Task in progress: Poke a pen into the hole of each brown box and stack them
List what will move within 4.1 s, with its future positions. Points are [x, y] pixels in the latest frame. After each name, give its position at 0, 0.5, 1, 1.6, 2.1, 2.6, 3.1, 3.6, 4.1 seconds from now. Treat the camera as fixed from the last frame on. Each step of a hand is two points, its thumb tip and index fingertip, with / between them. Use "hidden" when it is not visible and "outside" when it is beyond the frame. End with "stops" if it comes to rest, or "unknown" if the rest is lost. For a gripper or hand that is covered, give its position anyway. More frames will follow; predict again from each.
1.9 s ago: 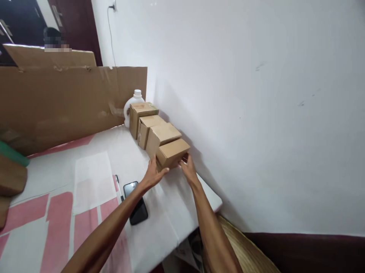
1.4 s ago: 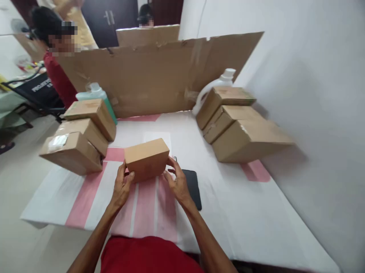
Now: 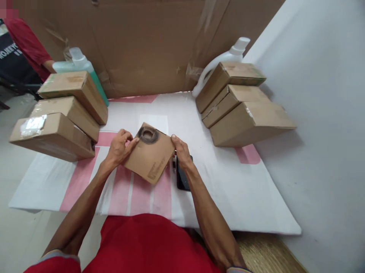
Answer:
flat brown cardboard box with ringed hole: [149, 153] [153, 172] [148, 179] [154, 177] [154, 177] [149, 179] [148, 180] [153, 178] [155, 175]
white pen with black cap: [174, 163] [174, 163] [174, 163] [174, 163] [172, 148] [159, 152] [159, 153] [174, 140] [172, 150]
left hand: [137, 139]/[133, 143] [136, 161]/[129, 169] [138, 157]/[136, 148] [142, 153]/[140, 152] [142, 161]/[132, 145] [144, 171]/[133, 151] [144, 172]/[133, 151] [143, 169]/[133, 151] [145, 167]/[134, 149]
right hand: [173, 135]/[170, 145] [160, 147]/[162, 145] [145, 154]/[151, 149] [161, 147]/[163, 143] [174, 162]/[173, 164] [154, 153]/[154, 154] [150, 159]/[151, 162] [174, 146]/[176, 145] [178, 161]/[186, 156]

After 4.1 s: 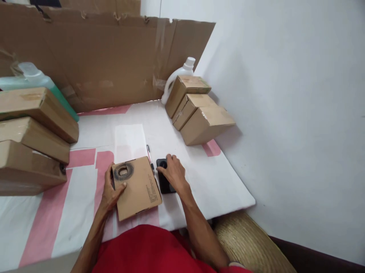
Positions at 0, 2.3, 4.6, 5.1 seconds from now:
flat brown cardboard box with ringed hole: [137, 187] [125, 193] [25, 195] [25, 195]
black smartphone: [165, 176] [135, 184] [170, 173] [170, 173]
right hand: [157, 167]/[164, 161] [143, 170]/[123, 181] unknown

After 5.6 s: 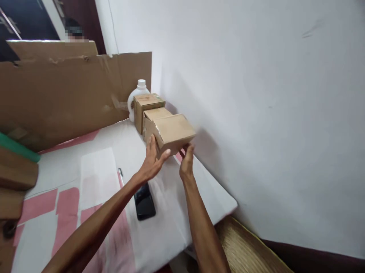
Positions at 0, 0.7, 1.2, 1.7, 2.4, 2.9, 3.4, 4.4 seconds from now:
brown cardboard box with dark corner hole: [173, 134] [71, 202] [83, 195] [82, 195] [78, 234] outside outside [103, 266]
white pen with black cap: [121, 177] [121, 177] [121, 177] [121, 177] [121, 177] [121, 177] [121, 177] [97, 214]
left hand: [168, 148]/[152, 134] [31, 242]/[33, 224] [56, 229]/[52, 212] [40, 232]/[43, 204] [44, 218]/[59, 196] [52, 245]/[70, 226] [57, 243]/[72, 225] [74, 258]/[77, 219]
right hand: [193, 143]/[182, 134] [94, 200]/[97, 188] [101, 194]/[102, 197] [97, 203]/[100, 193] [80, 233]/[93, 216] [73, 233]/[86, 219] [86, 202]/[95, 200] [61, 243]/[58, 242]

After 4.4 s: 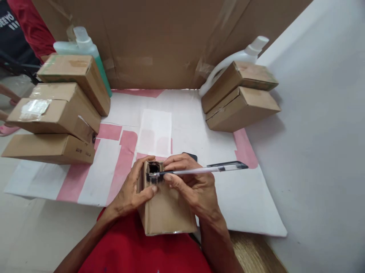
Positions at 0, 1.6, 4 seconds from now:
brown cardboard box with dark corner hole: [168, 203] [164, 200] [154, 201]
white pen with black cap: [198, 170] [174, 142] [174, 142]
black smartphone: [192, 158] [193, 168] [207, 197]
right hand: [165, 174]/[165, 173] [176, 159]/[179, 158] [236, 179]/[173, 186]

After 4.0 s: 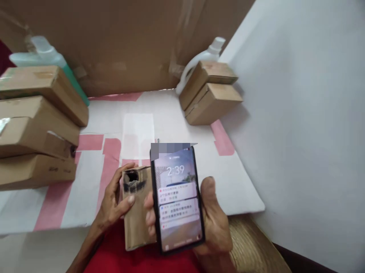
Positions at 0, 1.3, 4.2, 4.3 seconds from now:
brown cardboard box with dark corner hole: [139, 209] [155, 182] hidden [17, 206]
taped brown cardboard box with corner hole: [213, 104] [213, 104] [211, 101] [200, 103]
black smartphone: [177, 197] [181, 164] stops
left hand: [134, 194]/[131, 167] [121, 180]/[130, 167] unknown
right hand: [205, 174]/[151, 191] [161, 211]/[156, 201] [211, 120]/[211, 113] [200, 125]/[200, 117]

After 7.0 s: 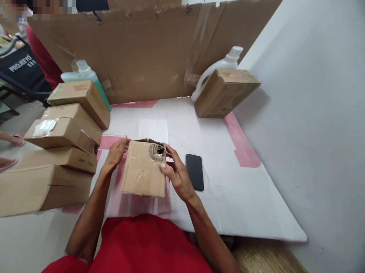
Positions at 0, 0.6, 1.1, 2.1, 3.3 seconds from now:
taped brown cardboard box with corner hole: [145, 168] [144, 183] stops
left hand: [126, 135]/[132, 141] [151, 153]/[147, 152] [149, 152]/[148, 152] [135, 149]/[144, 144] [137, 147]/[143, 143]
right hand: [161, 163]/[162, 144] [158, 152]/[151, 154] [176, 164]/[180, 170] [155, 151]/[154, 152] [170, 167]/[172, 171]

